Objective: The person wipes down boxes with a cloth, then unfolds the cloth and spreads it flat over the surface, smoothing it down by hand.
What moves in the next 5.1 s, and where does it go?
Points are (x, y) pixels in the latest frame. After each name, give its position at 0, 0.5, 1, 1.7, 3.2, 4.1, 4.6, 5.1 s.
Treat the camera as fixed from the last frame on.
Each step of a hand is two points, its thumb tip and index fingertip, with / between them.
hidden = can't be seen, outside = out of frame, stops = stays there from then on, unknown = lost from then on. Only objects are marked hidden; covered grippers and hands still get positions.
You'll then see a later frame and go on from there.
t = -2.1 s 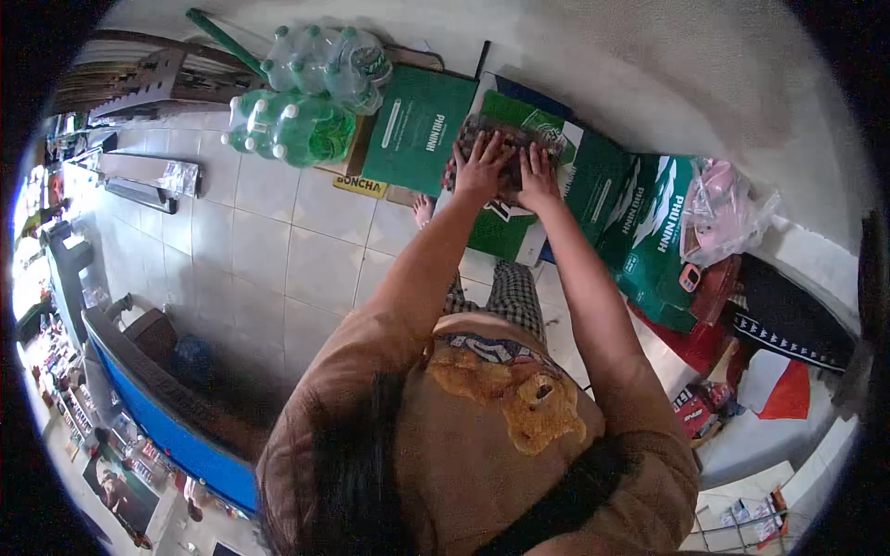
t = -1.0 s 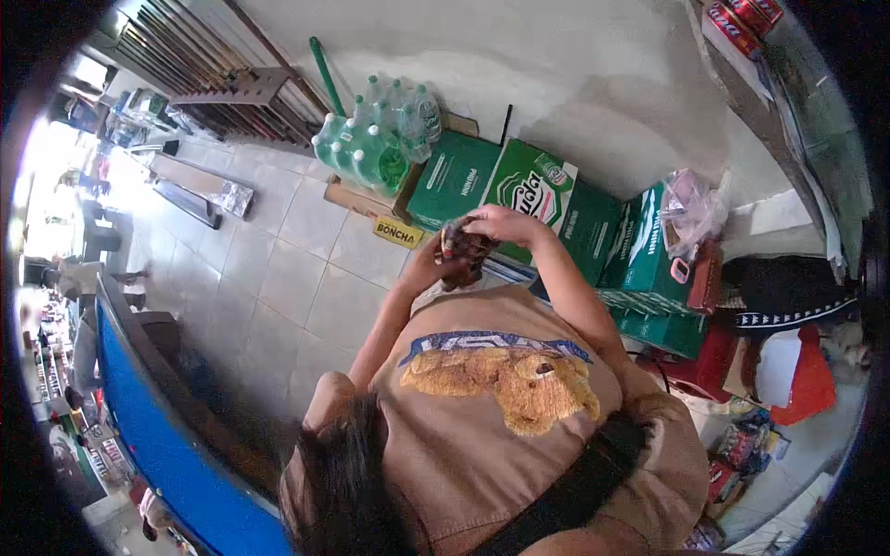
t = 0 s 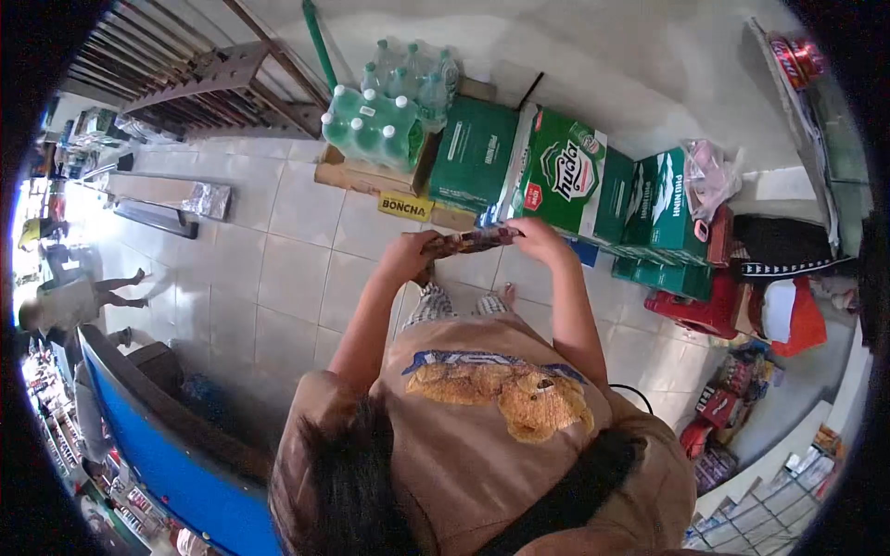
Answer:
dark multicolored woven cloth: (470, 242) (480, 207) (483, 186) (485, 192) (465, 138) (469, 157) (469, 148) (473, 142)
left hand: (433, 248)/(434, 241) (445, 219)/(448, 213) (463, 168)/(466, 163) (455, 182)/(465, 176) (441, 150)/(444, 144) (457, 177)/(462, 162) (461, 170)/(465, 153) (467, 159)/(470, 144)
right hand: (516, 237)/(508, 227) (522, 207)/(515, 196) (515, 191)/(522, 189) (525, 199)/(532, 198) (502, 158)/(497, 145) (461, 166)/(469, 146) (463, 157)/(468, 138) (467, 149)/(473, 129)

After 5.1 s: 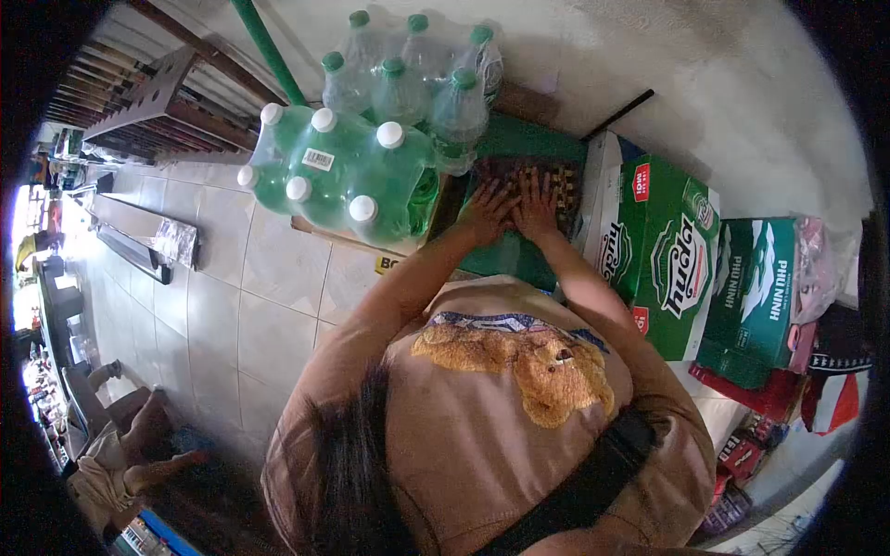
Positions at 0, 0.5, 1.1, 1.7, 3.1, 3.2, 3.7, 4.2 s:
dark multicolored woven cloth: (523, 193) (524, 193) (524, 192) (524, 192) (519, 203) (517, 211) (557, 151) (529, 187)
left hand: (512, 222)/(518, 196) (512, 223)/(518, 197) (512, 224)/(517, 198) (511, 224)/(518, 198) (501, 183)/(500, 165) (488, 190)/(490, 177) (522, 162)/(530, 139) (479, 232)/(488, 219)
right hand: (511, 204)/(522, 172) (513, 206)/(521, 173) (513, 205)/(521, 173) (512, 206)/(521, 173) (544, 186)/(551, 162) (546, 201)/(550, 179) (604, 159)/(605, 154) (589, 218)/(584, 210)

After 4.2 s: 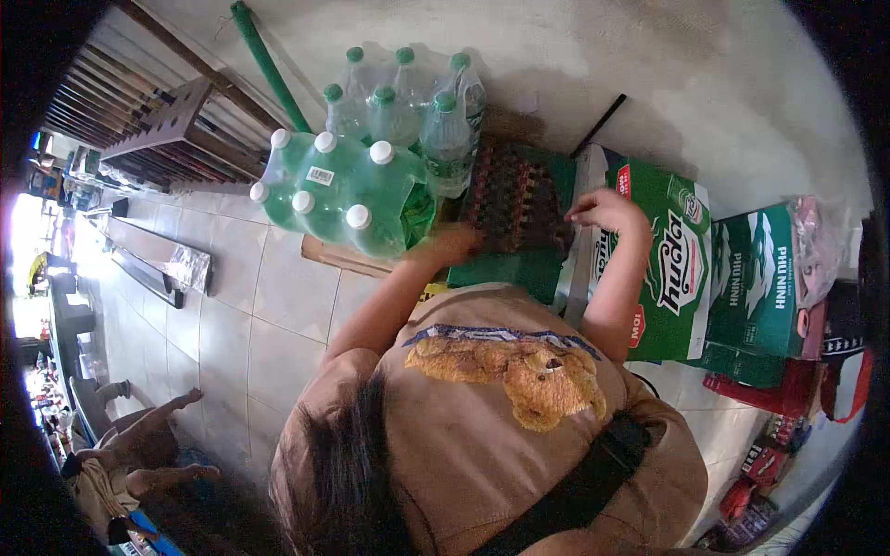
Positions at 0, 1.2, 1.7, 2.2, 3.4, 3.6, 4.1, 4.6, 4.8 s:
dark multicolored woven cloth: (516, 199) (504, 214) (504, 214) (507, 214) (510, 203) (513, 203) (514, 200) (510, 207) (511, 212)
left hand: (472, 246)/(481, 233) (484, 257)/(500, 237) (484, 253)/(501, 235) (486, 264)/(501, 235) (488, 253)/(495, 229) (483, 249)/(497, 228) (484, 240)/(501, 217) (484, 256)/(498, 222) (478, 278)/(502, 236)
right hand: (575, 223)/(571, 216) (500, 232)/(517, 198) (501, 231)/(517, 198) (501, 228)/(540, 190) (516, 210)/(544, 186) unknown

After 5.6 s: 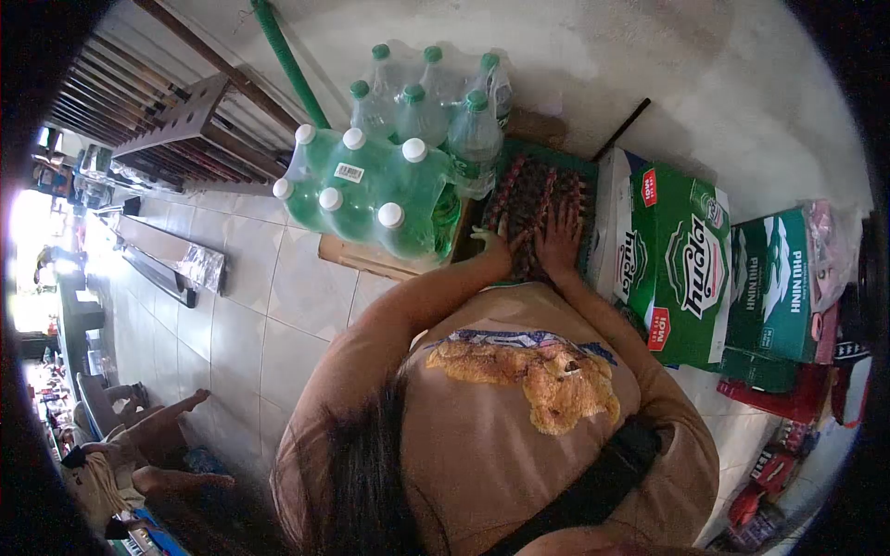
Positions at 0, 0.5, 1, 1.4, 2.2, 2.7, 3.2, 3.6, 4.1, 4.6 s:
left hand: (512, 267)/(522, 237) (589, 256)/(579, 247) (704, 529)/(687, 510) (731, 502)/(725, 490) (691, 462)/(695, 450) (513, 496)/(529, 492) (538, 234)/(549, 204) (510, 239)/(529, 216) stops

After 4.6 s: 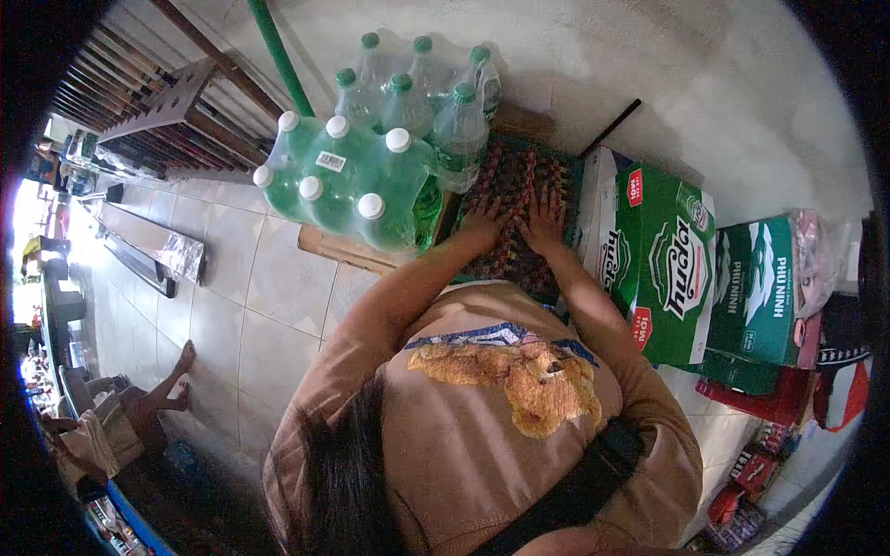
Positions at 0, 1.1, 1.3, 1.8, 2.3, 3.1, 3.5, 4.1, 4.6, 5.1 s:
left hand: (493, 238)/(514, 210) (495, 246)/(515, 210) (495, 243)/(517, 209) (499, 242)/(518, 208) (507, 267)/(516, 224) (501, 263)/(520, 234) (500, 258)/(516, 226) (509, 263)/(521, 230) (510, 257)/(518, 220) (507, 263)/(519, 220)

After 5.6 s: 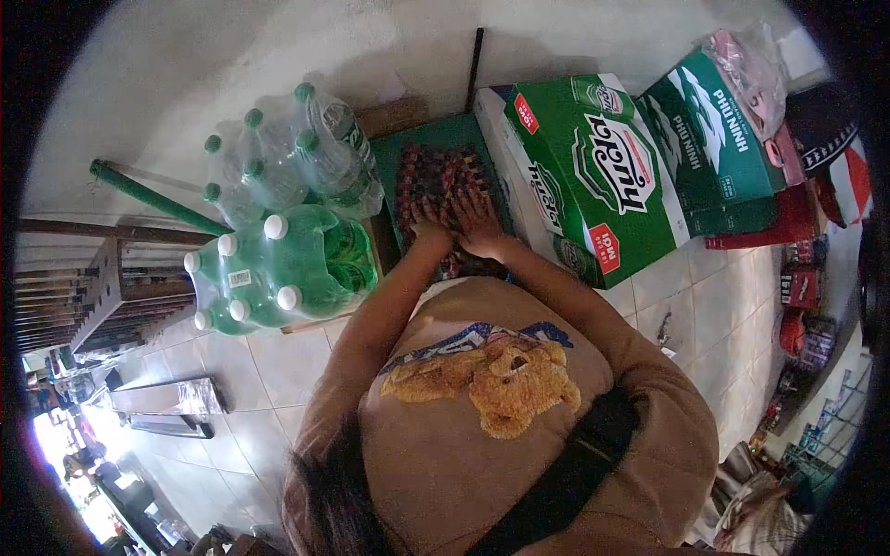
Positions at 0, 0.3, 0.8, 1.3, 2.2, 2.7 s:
left hand: (454, 243)/(442, 203) (448, 241)/(444, 205) (453, 236)/(443, 202) (448, 212)/(438, 180) (450, 252)/(438, 221) (433, 227)/(426, 194)
right hand: (454, 233)/(452, 198) (456, 232)/(453, 198) (452, 229)/(453, 197) (444, 210)/(447, 175) (448, 243)/(450, 210) (443, 209)/(449, 170)

